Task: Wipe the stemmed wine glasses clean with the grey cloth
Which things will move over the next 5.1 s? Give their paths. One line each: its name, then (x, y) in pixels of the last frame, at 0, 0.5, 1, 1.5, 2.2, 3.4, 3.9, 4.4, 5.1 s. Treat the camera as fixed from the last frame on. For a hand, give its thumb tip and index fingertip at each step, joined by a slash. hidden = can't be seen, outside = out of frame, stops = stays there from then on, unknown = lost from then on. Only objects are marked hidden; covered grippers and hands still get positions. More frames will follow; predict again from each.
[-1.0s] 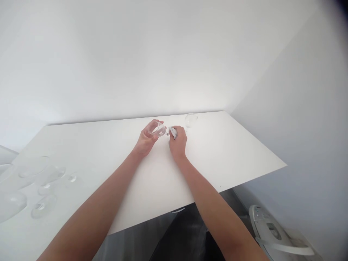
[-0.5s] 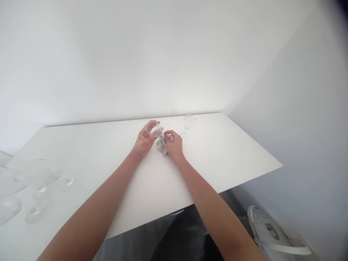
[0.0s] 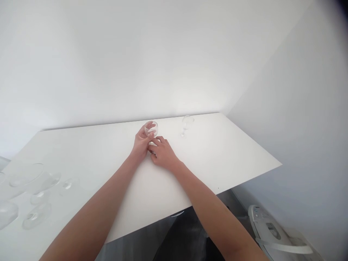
clear stemmed wine glass: (151, 131) (154, 130) (175, 124) stops
clear stemmed wine glass: (53, 179) (53, 179) (53, 179) (53, 179) (53, 179) (52, 175) (53, 174) (53, 174) (55, 167)
grey cloth: (154, 153) hidden hidden hidden (174, 161) (158, 170) (159, 170) (157, 170) (126, 146)
left hand: (154, 132)/(153, 124) (156, 131)/(153, 122) (145, 125)/(152, 128) (152, 130)/(142, 141) (150, 135)/(141, 148) (40, 189)/(52, 175) unknown
right hand: (153, 153)/(149, 152) (150, 155)/(148, 150) (161, 147)/(161, 140) (164, 146)/(164, 141) (154, 154)/(154, 149) (163, 178)/(160, 168) (162, 178)/(161, 166) (161, 177)/(160, 166) (145, 156)/(143, 146)

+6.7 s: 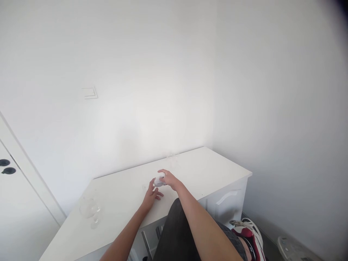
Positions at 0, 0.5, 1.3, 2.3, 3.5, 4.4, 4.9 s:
grey cloth: (159, 180) (159, 182) hidden (161, 179) (158, 181) (155, 185) (154, 185)
left hand: (158, 186)/(154, 179) (156, 185)/(156, 182) (155, 186)/(153, 181) (154, 187)/(150, 194) (149, 191)/(147, 189) (151, 193)/(150, 201) (151, 194)/(148, 203)

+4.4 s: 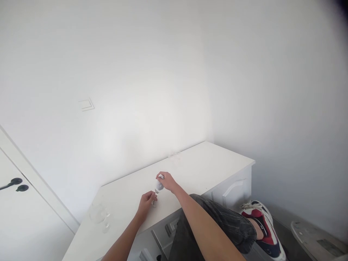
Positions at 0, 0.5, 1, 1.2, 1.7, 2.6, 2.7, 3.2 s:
clear stemmed wine glass: (158, 187) (157, 187) (154, 183) (154, 183) (154, 190) (153, 190) stops
grey cloth: (159, 184) (158, 184) (160, 178) (158, 182) (155, 189) (152, 188) stops
left hand: (156, 192)/(156, 200) (156, 194)/(154, 203) (154, 190)/(156, 194) (155, 190)/(157, 198) (161, 196)/(163, 201) (160, 197)/(162, 198) (160, 197)/(161, 199) (158, 195)/(161, 192)
right hand: (159, 179)/(157, 179) (156, 180)/(155, 179) (160, 174)/(161, 173) (156, 174)/(157, 180) (150, 194)/(149, 184) (150, 188)/(148, 186) (150, 184)/(149, 186) (150, 199)/(150, 186)

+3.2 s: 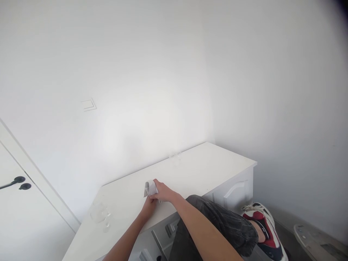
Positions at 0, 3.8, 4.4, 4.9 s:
grey cloth: (151, 188) (151, 188) (157, 179) (156, 184)
left hand: (159, 195)/(161, 193) (150, 190)/(151, 183) (157, 193)/(159, 192) (160, 196)/(162, 194)
right hand: (151, 199)/(151, 186) (151, 197)/(155, 189) (155, 177)/(157, 175) (153, 182)/(155, 176)

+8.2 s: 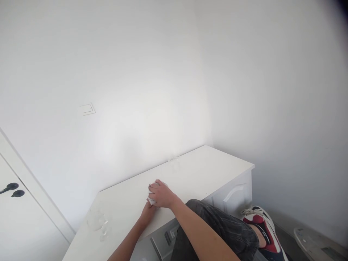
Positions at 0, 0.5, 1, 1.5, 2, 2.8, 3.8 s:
clear stemmed wine glass: (153, 191) (156, 189) (151, 188) (148, 190) (149, 193) (150, 195) (145, 206)
left hand: (158, 203)/(159, 202) (160, 201)/(158, 208) (155, 200)/(156, 205) (153, 198)/(156, 198) (155, 199)/(156, 201) (145, 193)/(148, 189) (149, 206)/(146, 203)
right hand: (149, 199)/(151, 198) (151, 191)/(152, 190) (157, 178)/(150, 186) (150, 186)/(146, 192) (150, 200)/(148, 190) (159, 197)/(157, 194) (158, 202)/(155, 201)

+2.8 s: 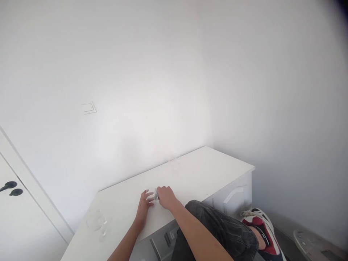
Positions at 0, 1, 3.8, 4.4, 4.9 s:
clear stemmed wine glass: (151, 196) (145, 207) (139, 209) stops
grey cloth: (157, 194) (154, 201) (149, 206) (148, 206) (151, 203)
left hand: (145, 193)/(148, 189) (149, 206)/(146, 203) (137, 205)/(141, 203) (136, 204)/(139, 202) (139, 208)/(141, 202)
right hand: (159, 197)/(158, 194) (158, 203)/(156, 202) (150, 212)/(148, 204) (150, 210)/(148, 202) (149, 203)/(150, 198)

